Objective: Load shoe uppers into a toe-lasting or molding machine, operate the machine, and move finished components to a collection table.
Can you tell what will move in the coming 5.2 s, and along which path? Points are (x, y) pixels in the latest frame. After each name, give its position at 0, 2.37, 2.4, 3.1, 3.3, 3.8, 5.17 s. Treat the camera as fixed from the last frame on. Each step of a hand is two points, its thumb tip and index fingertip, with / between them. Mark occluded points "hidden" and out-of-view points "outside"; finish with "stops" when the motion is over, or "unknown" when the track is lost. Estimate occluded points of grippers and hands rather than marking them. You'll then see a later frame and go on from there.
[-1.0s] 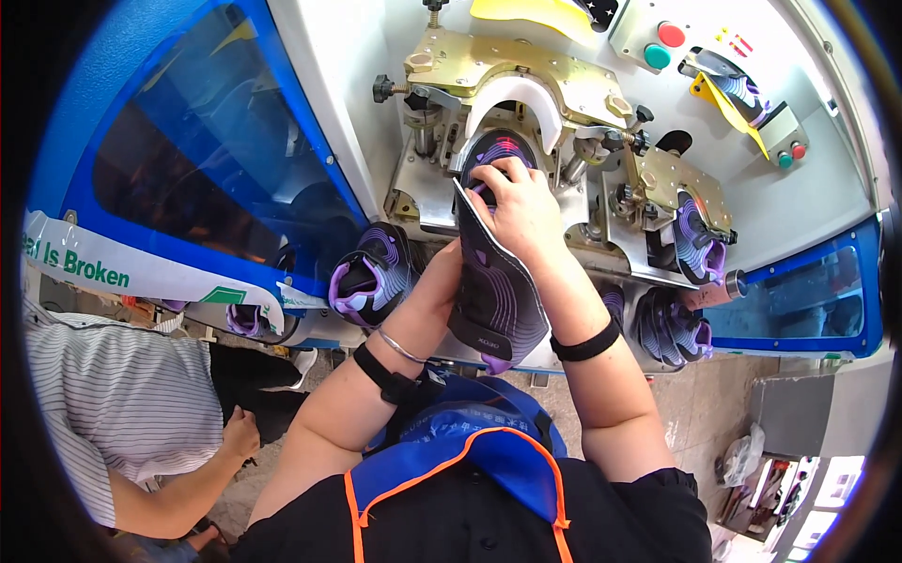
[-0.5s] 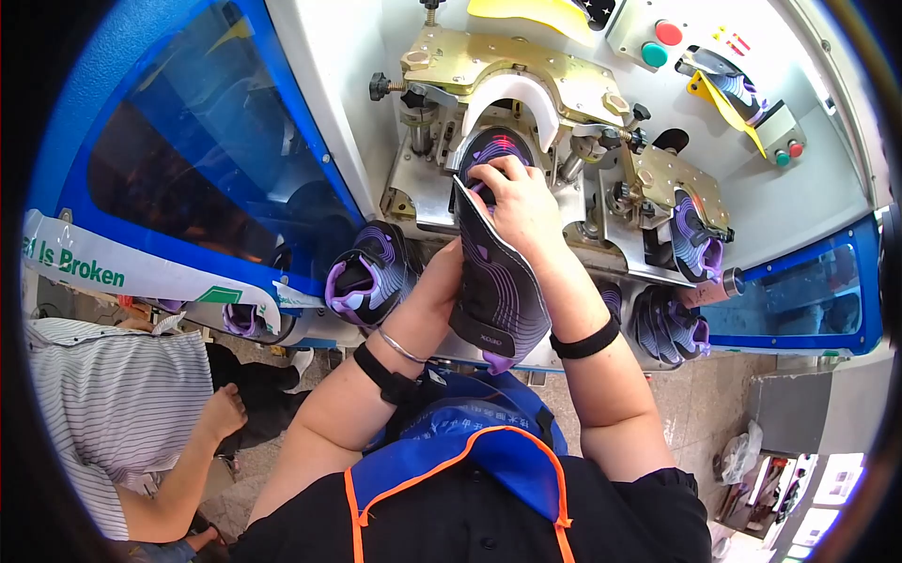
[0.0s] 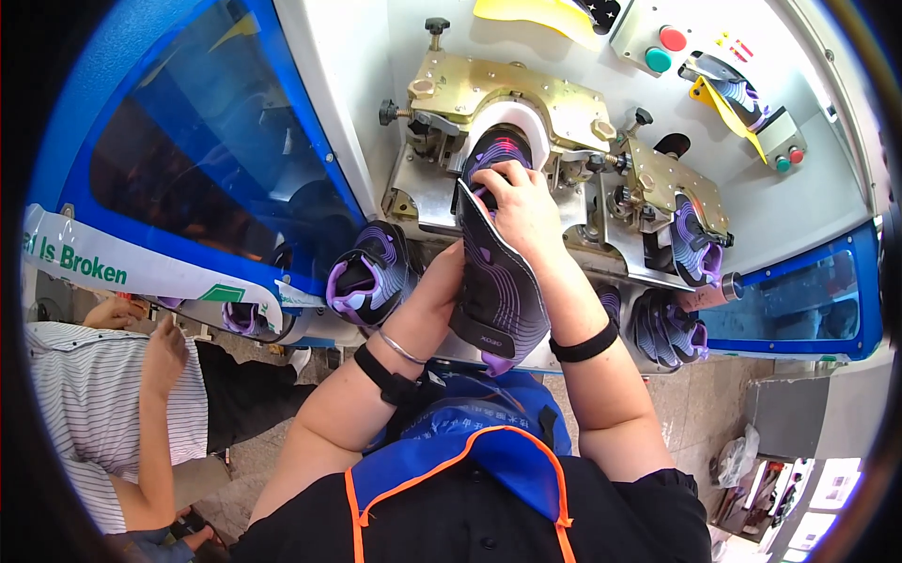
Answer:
black and purple shoe upper: (499, 253) (501, 195) stops
black and purple shoe upper: (607, 303) (607, 303) (607, 303) (607, 303) (607, 303) (627, 342) (678, 352)
stack of black and purple shoe uppers: (668, 329) (668, 329) (668, 329) (668, 329) (668, 329) (668, 329) (643, 344)
left hand: (481, 232)/(501, 240) (405, 273)/(425, 284) (414, 274)/(432, 285) (469, 287)/(474, 295) (485, 299)/(491, 309) (525, 330)/(526, 336) (639, 343)/(651, 328)
right hand: (474, 200)/(480, 181) (605, 80)/(656, 58) (602, 84)/(651, 57) (627, 377)/(620, 371) (635, 367)/(628, 361) (609, 354)/(612, 338) (643, 327)/(621, 328)

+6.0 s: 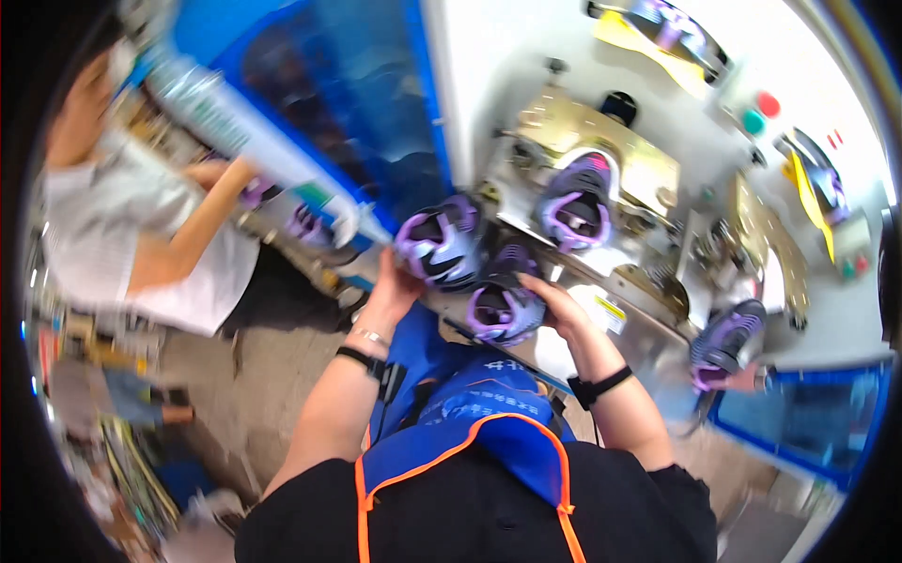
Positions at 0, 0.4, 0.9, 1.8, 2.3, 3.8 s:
black and purple shoe upper: (729, 342) (729, 342) (729, 342) (729, 342) (566, 424) (506, 373)
stack of black and purple shoe uppers: (507, 296) (573, 345) (601, 334) hidden hidden hidden
left hand: (387, 244)/(418, 248) (454, 307)/(462, 324) (614, 341)/(629, 311) unknown
right hand: (523, 279)/(515, 279) (591, 343)/(581, 327) (606, 336)/(609, 335) (534, 463)/(533, 461) (557, 425)/(556, 424) (508, 384)/(516, 379)

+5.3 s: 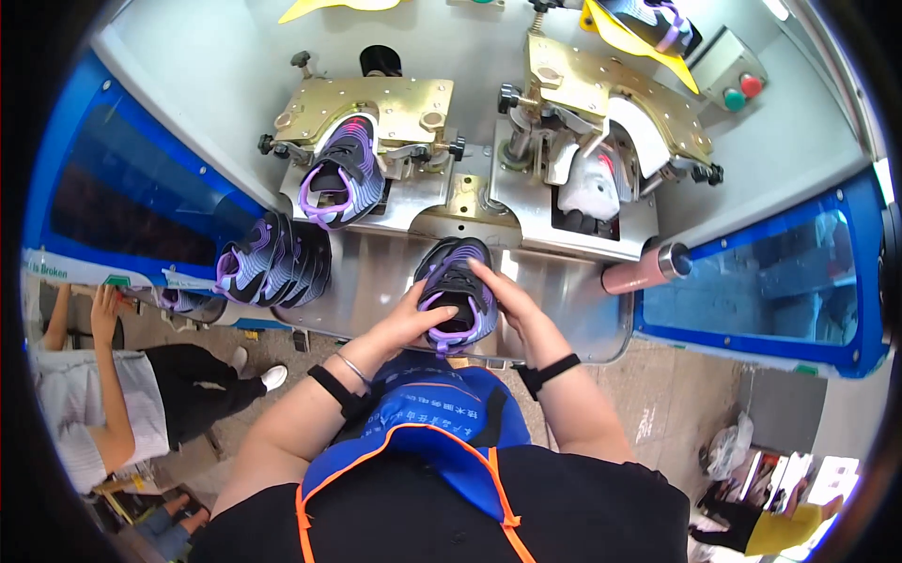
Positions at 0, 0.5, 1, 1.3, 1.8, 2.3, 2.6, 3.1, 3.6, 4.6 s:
black and purple shoe upper: (342, 173) (342, 173) (351, 161) (350, 157) (355, 156) (356, 165) (354, 166) (354, 165) (356, 165) (350, 173)
stack of black and purple shoe uppers: (455, 289) (463, 296) (473, 299) (476, 299) (475, 300) (476, 299) (478, 298) (485, 297) (482, 301) (483, 304)
left hand: (455, 310)/(443, 278) (405, 295)/(393, 287) (374, 221)/(355, 201) (377, 203)/(356, 203) (378, 215)/(361, 224) (375, 236)/(362, 215) (373, 241)/(357, 217) (375, 240)/(359, 215) (363, 243)/(356, 209) (366, 306)/(347, 289)
right hand: (477, 264)/(469, 273) (476, 272)/(460, 278) (487, 283)/(471, 283) (495, 282)/(479, 281) (501, 281)/(485, 280) (503, 277)/(485, 274) (506, 280)/(488, 276) (513, 280)/(493, 273) (510, 284)/(491, 277) (516, 286)/(497, 280)

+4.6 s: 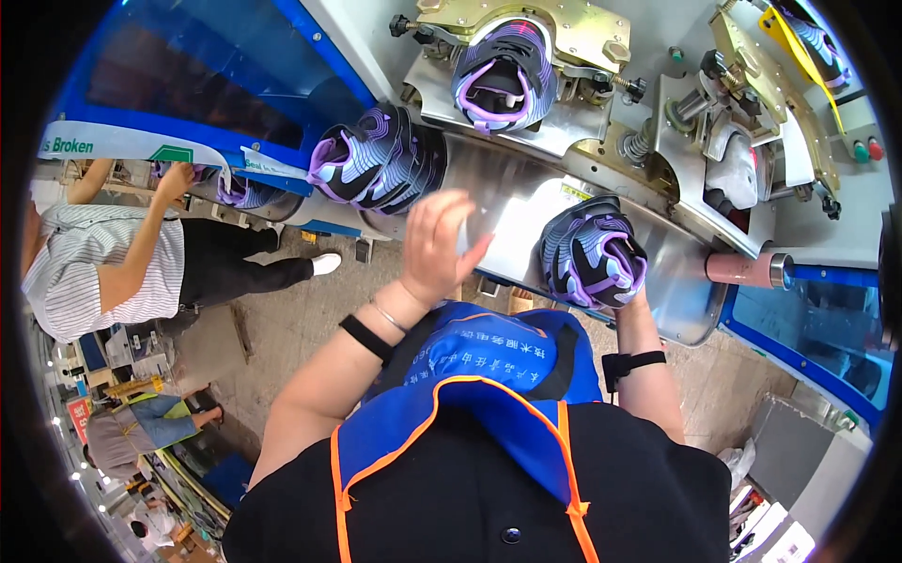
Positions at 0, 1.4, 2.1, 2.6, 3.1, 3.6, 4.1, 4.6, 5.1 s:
stack of black and purple shoe uppers: (592, 255) (507, 212) (493, 219) (509, 283) (409, 423) (398, 513) (368, 547) outside outside
stack of black and purple shoe uppers: (378, 160) (378, 156) (407, 224) (406, 309) (399, 451) hidden hidden hidden outside
left hand: (489, 231)/(476, 207) (350, 175)/(320, 153) (354, 213)/(352, 210) (354, 304)/(374, 291) (380, 522)/(368, 507) unknown
right hand: (630, 246)/(611, 234) (529, 183)/(510, 183) (479, 194)/(455, 187) (489, 260)/(448, 258) (392, 465)/(399, 480) (389, 547)/(395, 548) outside outside outside

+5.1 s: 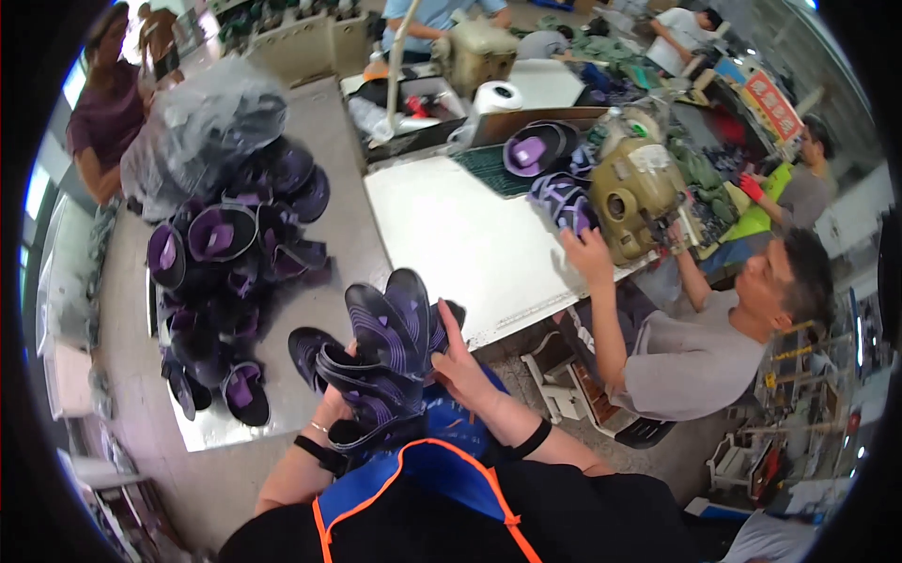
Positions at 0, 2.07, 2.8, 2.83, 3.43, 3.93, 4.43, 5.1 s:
stack of black and purple shoe uppers: (383, 359) (554, 221) stops
bunch of unshaped black and purple shoe uppers: (218, 289) (218, 289) (218, 289) (218, 289) (236, 301) (252, 281) (255, 267) (239, 261)
right hand: (434, 354)/(436, 309) (575, 73)/(574, 71) (185, 216)/(208, 178) (178, 217)/(204, 174) (235, 249)/(235, 219) (259, 240)/(273, 225) (259, 226)/(265, 220) unknown

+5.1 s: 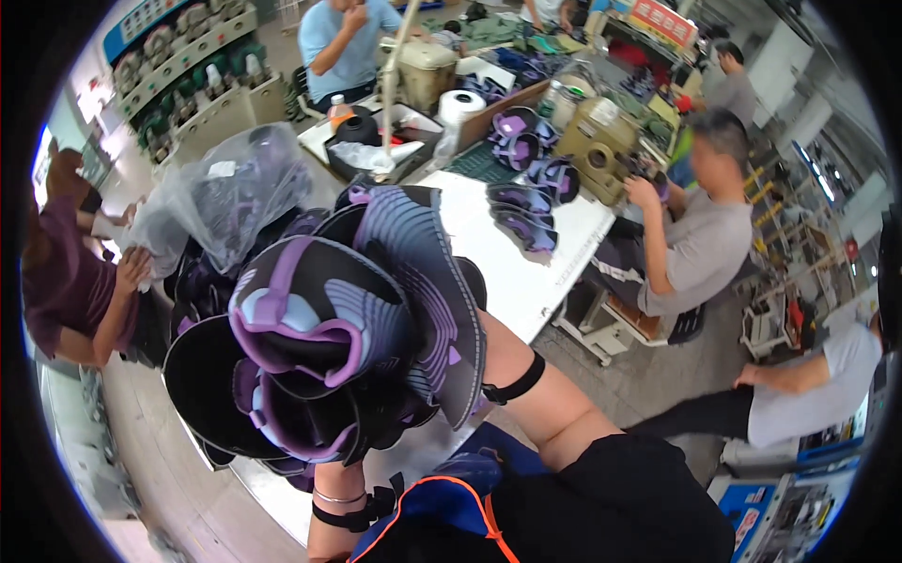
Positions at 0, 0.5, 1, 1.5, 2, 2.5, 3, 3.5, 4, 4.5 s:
bunch of unshaped black and purple shoe uppers: (331, 331) (650, 446) (705, 547) (732, 549) (754, 548) (783, 534) (768, 527) stops
left hand: (347, 419)/(338, 385) (630, 492)/(638, 468) (693, 559)/(681, 561) (734, 542)/(725, 545) (759, 538)/(752, 542) (782, 528)/(780, 531) (780, 513)/(773, 513) (784, 507)/(775, 508) (776, 518)/(771, 517) (775, 518)/(772, 512)

